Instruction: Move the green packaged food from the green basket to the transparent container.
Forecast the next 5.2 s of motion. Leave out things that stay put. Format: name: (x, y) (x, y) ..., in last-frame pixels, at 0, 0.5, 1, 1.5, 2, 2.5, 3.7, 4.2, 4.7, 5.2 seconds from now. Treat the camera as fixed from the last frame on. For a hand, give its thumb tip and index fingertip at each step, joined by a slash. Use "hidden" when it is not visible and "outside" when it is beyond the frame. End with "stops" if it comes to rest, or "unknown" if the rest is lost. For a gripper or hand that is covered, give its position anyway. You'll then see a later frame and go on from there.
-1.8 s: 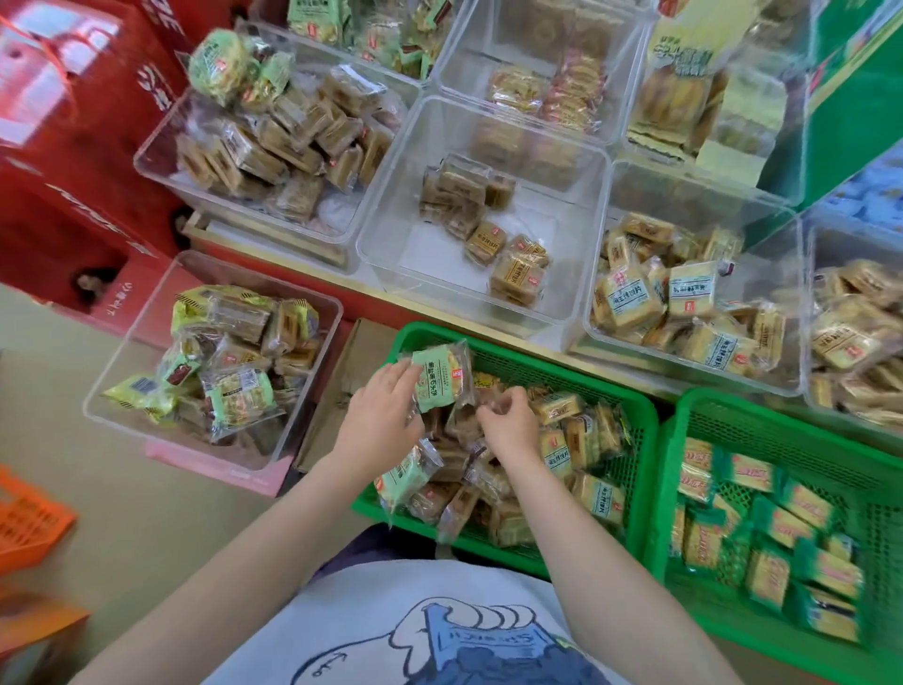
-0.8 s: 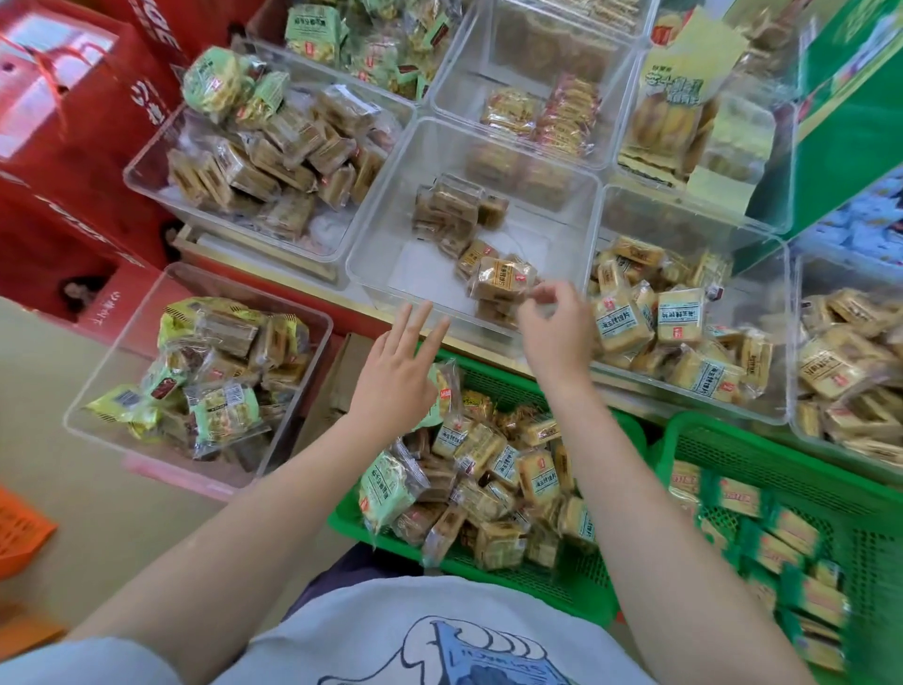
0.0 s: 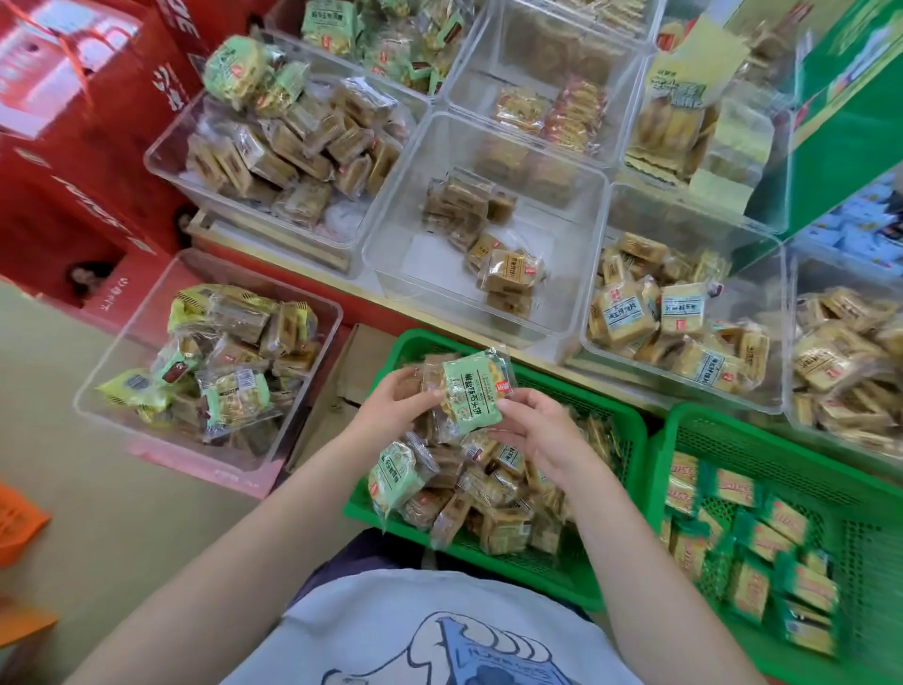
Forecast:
green-label snack packet: (474, 390) (479, 401) (467, 357) (454, 143) (413, 44) (409, 67) stops
green-label snack packet: (234, 69) (234, 69) (234, 69) (234, 69) (234, 69) (234, 69) (314, 4) (341, 9) (341, 9) hidden
green-label snack packet: (284, 86) (284, 86) (284, 86) (284, 86) (284, 86) (284, 86) (284, 86) (284, 86) (275, 80) (367, 31)
left hand: (442, 388)/(415, 366) (474, 381)/(464, 360) (421, 311)/(423, 305) (392, 151)/(371, 89) (382, 160)/(375, 107) (378, 148)/(373, 104) (314, 162)/(298, 115) stops
right hand: (495, 406)/(495, 403) (470, 444)/(496, 349) (469, 390)/(475, 331) (449, 165)/(470, 133) (409, 66)/(425, 50) (386, 72)/(404, 77) (351, 20)/(336, 7) (355, 47)/(382, 57) (274, 66)/(281, 47) (356, 37)/(369, 21)

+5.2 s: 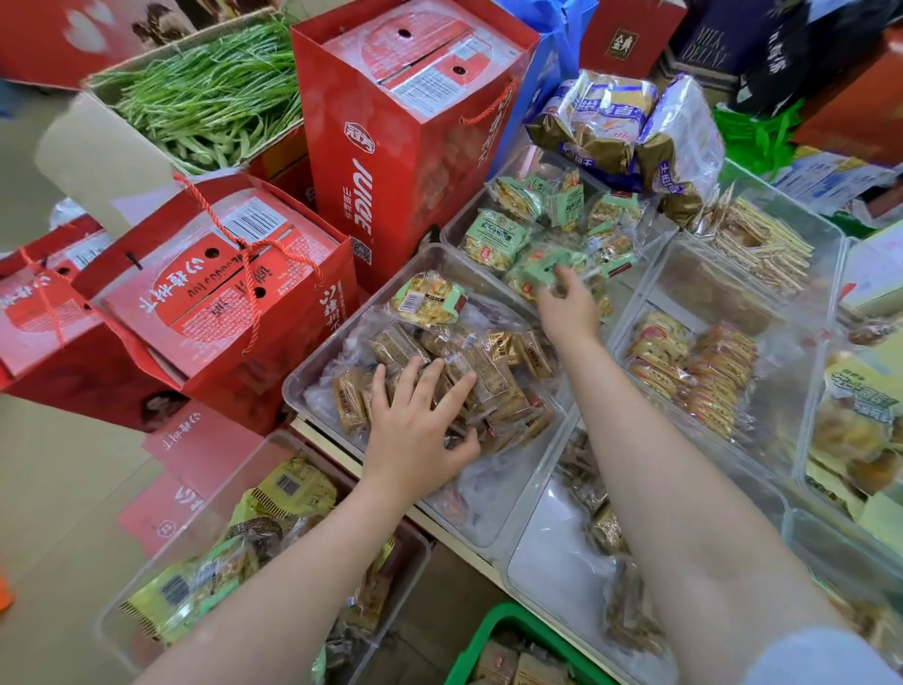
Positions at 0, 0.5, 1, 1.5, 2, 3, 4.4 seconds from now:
green-label snack packet: (429, 299) (424, 296) (483, 240) (526, 247) stops
green-label snack packet: hidden hidden hidden hidden hidden outside (593, 297)
left hand: (470, 428)/(464, 375) (470, 428)/(462, 375) (469, 426)/(461, 375) (469, 427)/(464, 377) (498, 481)/(495, 416) outside (513, 509)/(506, 436)
right hand: (541, 285)/(555, 265) (415, 307)/(429, 272) (489, 257)/(493, 229) (489, 289)/(509, 273) (555, 576)/(534, 581) outside (587, 342)/(583, 339)

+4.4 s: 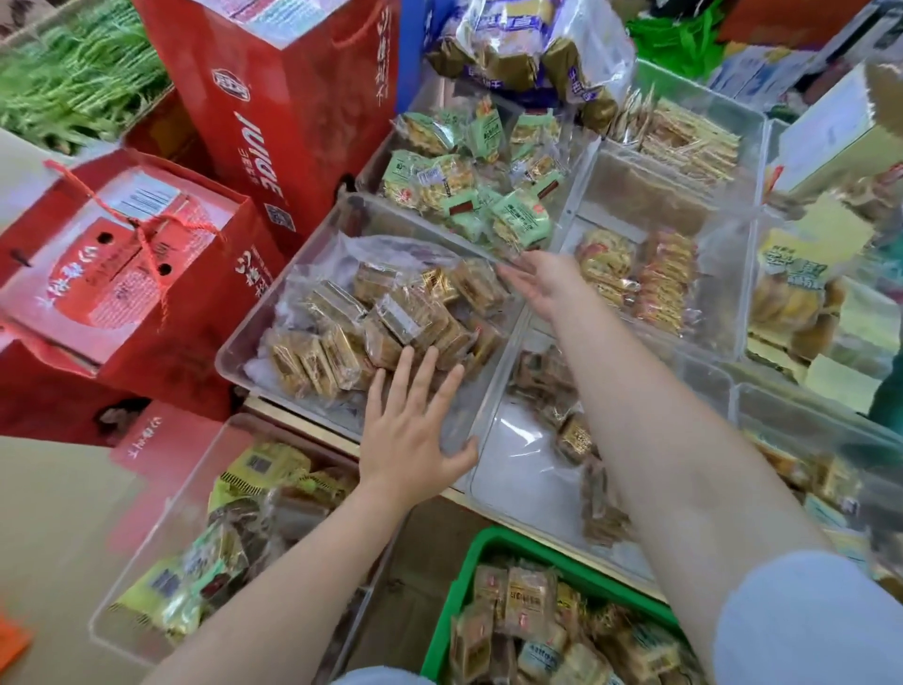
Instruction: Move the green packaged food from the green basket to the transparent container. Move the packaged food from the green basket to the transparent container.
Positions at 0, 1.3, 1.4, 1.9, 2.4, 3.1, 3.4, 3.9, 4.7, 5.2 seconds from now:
brown biscuit packet: hidden (500, 678) outside (572, 644) (506, 457) stops
brown biscuit packet: (529, 603) (529, 603) (529, 603) (529, 603) (529, 603) (528, 599) (532, 622) (627, 478) (662, 505) hidden
brown biscuit packet: hidden hidden hidden hidden hidden hidden hidden (566, 649) (543, 607) (603, 486)
left hand: (469, 433)/(451, 367) outside/(475, 670) outside/(527, 673) outside (496, 652)/(501, 644) (481, 665)/(492, 653) (502, 634)/(493, 576) (505, 590)/(530, 516) (533, 585)/(530, 512) (541, 586)/(528, 512)
right hand: (518, 261)/(515, 261) outside/(531, 684) outside outside (631, 528)/(626, 515) (532, 615)/(550, 619) (550, 628)/(545, 635) (638, 498)/(628, 503) (544, 607)/(541, 621) (605, 491)/(597, 496)

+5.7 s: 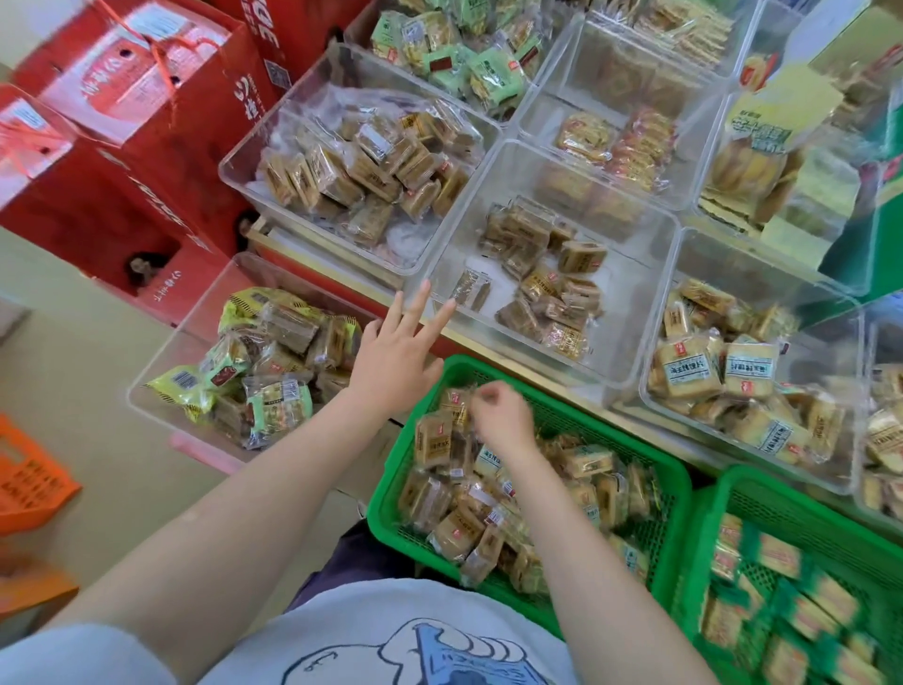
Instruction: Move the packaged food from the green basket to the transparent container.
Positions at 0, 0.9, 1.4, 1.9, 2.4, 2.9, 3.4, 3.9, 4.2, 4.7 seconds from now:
brown biscuit packet: (435, 438) (525, 277) (498, 298) stops
brown biscuit packet: hidden (455, 409) (458, 409) (475, 387) (524, 299) stops
brown biscuit packet: hidden (452, 454) (452, 454) (452, 454) (452, 454) (456, 453) (517, 405) (550, 290) stops
left hand: (443, 354)/(448, 294) (427, 359)/(451, 293) (425, 362)/(449, 296) (431, 363)/(454, 296) (434, 366)/(451, 296) (461, 378)/(474, 310) (458, 368)/(476, 307) (462, 375)/(478, 308) (455, 375)/(474, 309) (446, 376)/(473, 311)
right hand: (473, 394)/(475, 389) (514, 283)/(539, 266) (465, 420)/(480, 422) (486, 394)/(481, 406) (563, 319)/(572, 298) (456, 463)/(470, 459) (536, 410)/(525, 412) (580, 320)/(597, 300) (485, 405)/(484, 399) (457, 401)/(476, 407)

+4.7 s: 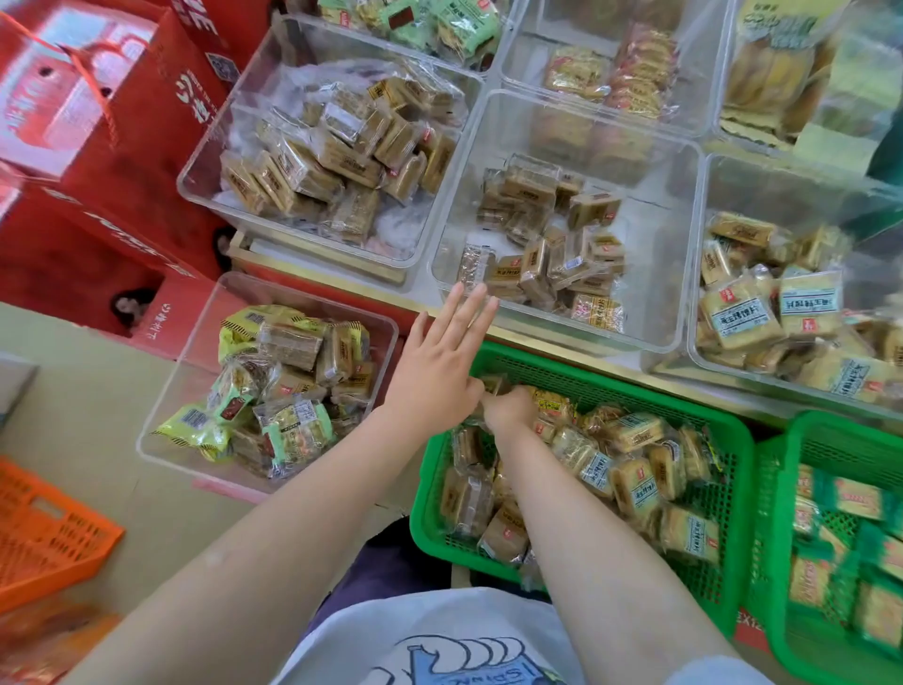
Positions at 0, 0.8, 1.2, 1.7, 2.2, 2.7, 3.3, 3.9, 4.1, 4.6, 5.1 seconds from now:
brown biscuit packet: (491, 390) (558, 243) (512, 238) stops
brown biscuit packet: (474, 506) (474, 506) (474, 506) (463, 499) (522, 449) (561, 332) (611, 302) stops
brown biscuit packet: (505, 535) (505, 535) (505, 535) (505, 535) (505, 535) (505, 535) (505, 535) (505, 539) (504, 527) (558, 424) (602, 279)
left hand: (470, 372)/(487, 296) (461, 363)/(489, 291) (469, 363)/(486, 294) (423, 476)/(427, 450) (514, 480)/(510, 407) (561, 289)/(542, 318) (496, 360)/(509, 287) (466, 475)/(466, 438) (464, 496)/(466, 454) (549, 445)/(539, 412) (521, 359)/(506, 283)
right hand: (483, 392)/(503, 394) (567, 256)/(584, 243) (568, 323)/(559, 314) (449, 510)/(473, 472) (521, 425)/(522, 437) (617, 308)/(574, 328) (645, 300)/(651, 285) (484, 548)/(483, 506) (500, 556)/(492, 520) (582, 403)/(551, 430) (619, 291)/(609, 299)

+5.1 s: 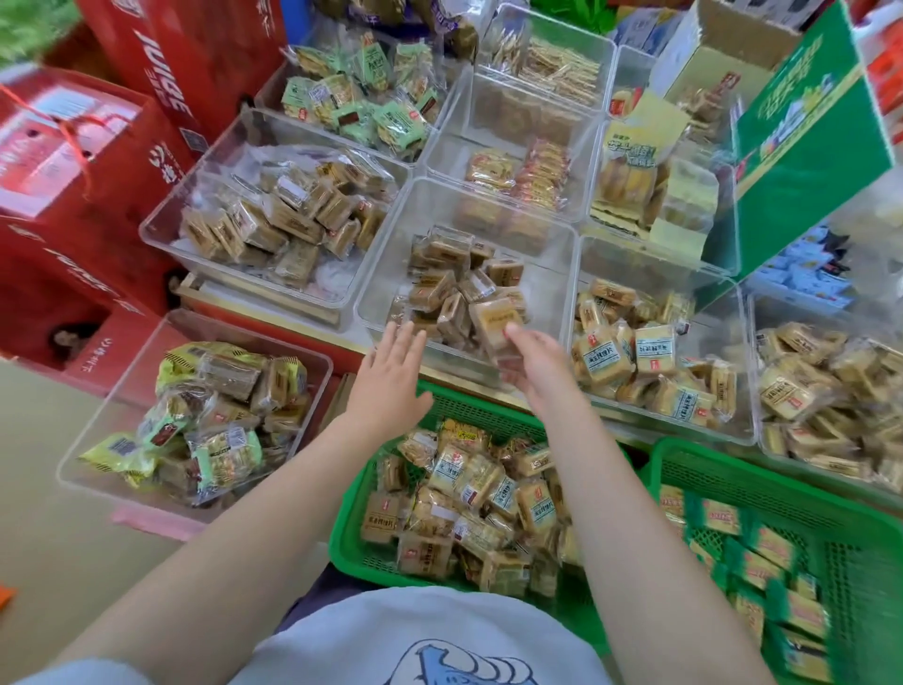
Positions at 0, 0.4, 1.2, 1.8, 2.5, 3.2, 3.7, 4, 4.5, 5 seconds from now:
brown biscuit packet: (497, 323) (471, 330) (471, 330) (471, 330) (471, 330) (471, 330) (471, 330) (471, 330) (471, 330) hidden
brown biscuit packet: (425, 555) (425, 555) (438, 478) (465, 314) (442, 294) (442, 294) hidden hidden hidden hidden
brown biscuit packet: (391, 472) (391, 472) (391, 472) (391, 472) (390, 471) (443, 402) (450, 282) (450, 282) (450, 282) hidden
brown biscuit packet: (382, 517) (382, 517) (382, 517) (382, 517) (382, 517) (382, 517) (382, 517) (382, 516) (393, 481) (451, 289)
left hand: (429, 385)/(418, 322) (420, 396)/(418, 329) (426, 483)/(414, 469) (405, 369)/(398, 313) (369, 392)/(384, 325) (377, 389)/(381, 321) (384, 392)/(384, 324) (391, 389)/(384, 325) (394, 388)/(385, 322) (387, 391)/(386, 323)
right hand: (504, 331)/(500, 338) (497, 380)/(492, 381) (438, 482)/(446, 467) (475, 319)/(485, 315) (390, 464)/(390, 450) (464, 396)/(458, 389) (449, 385)/(438, 383) (381, 503)/(382, 483) (403, 472)/(412, 473) (467, 318)/(472, 312)

